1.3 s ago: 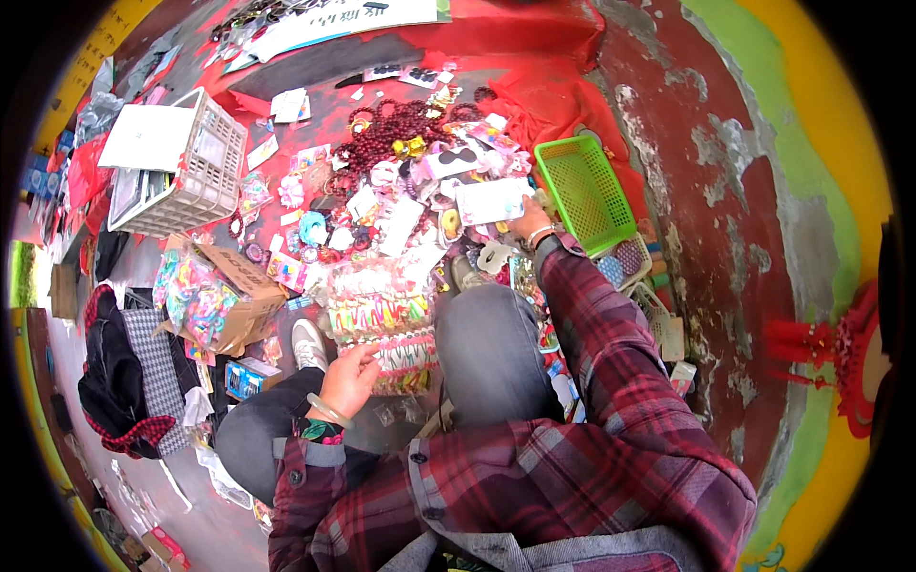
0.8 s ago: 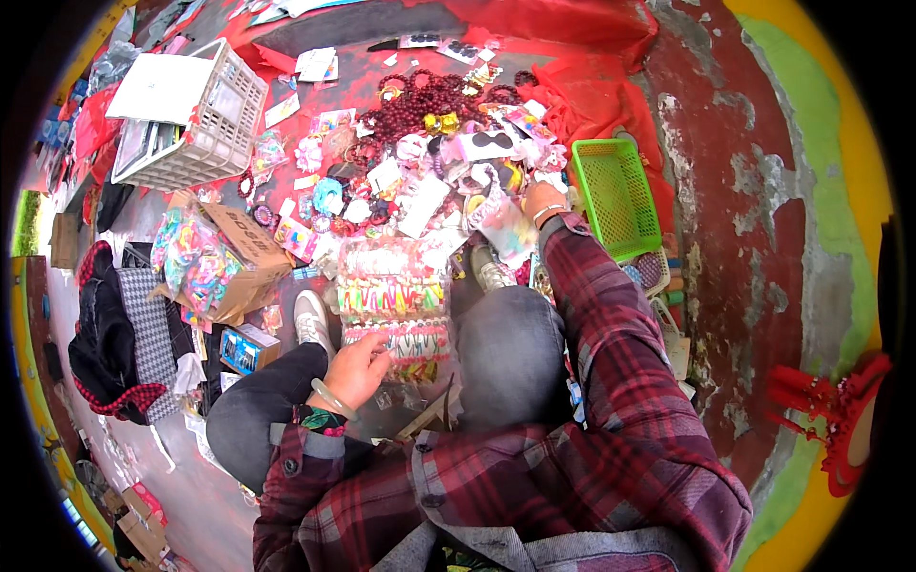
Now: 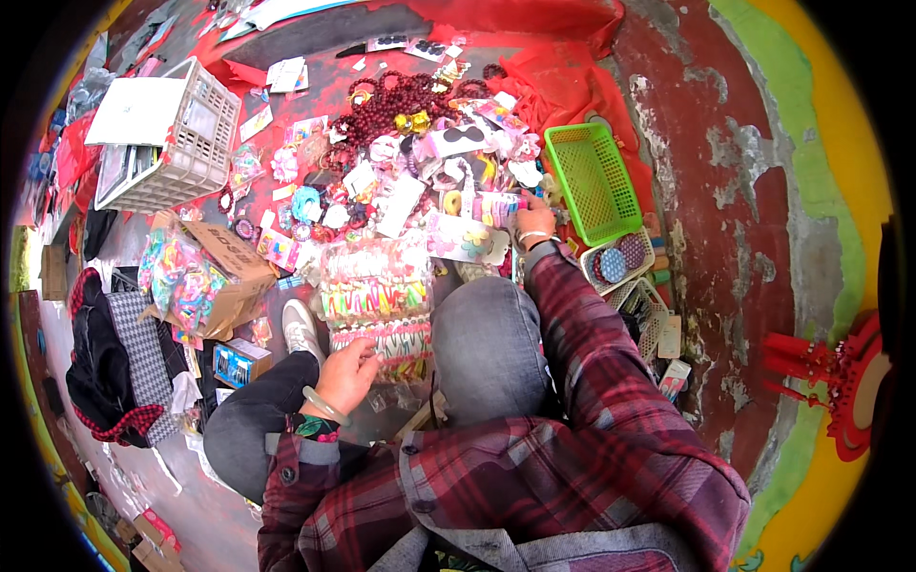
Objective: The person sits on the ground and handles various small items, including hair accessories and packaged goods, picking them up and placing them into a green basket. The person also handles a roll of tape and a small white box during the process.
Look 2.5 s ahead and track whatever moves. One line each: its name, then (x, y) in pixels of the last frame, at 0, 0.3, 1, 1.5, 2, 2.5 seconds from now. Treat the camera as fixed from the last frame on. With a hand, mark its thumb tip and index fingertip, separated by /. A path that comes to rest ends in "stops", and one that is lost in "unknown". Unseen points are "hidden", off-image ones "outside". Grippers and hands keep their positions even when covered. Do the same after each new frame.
packet of multicolored hair ties: (487, 207) (496, 211) (501, 179) (243, 321) (273, 318) (298, 307)
left hand: (379, 358)/(373, 346) (379, 355)/(373, 342) (377, 346)/(371, 326) (231, 330)/(242, 293) (266, 323)/(273, 297) (290, 314)/(294, 287)
right hand: (520, 205)/(524, 192) (515, 222)/(536, 213) (536, 196)/(535, 194) (305, 345)/(303, 326) (524, 220)/(518, 220) (471, 246)/(482, 233)

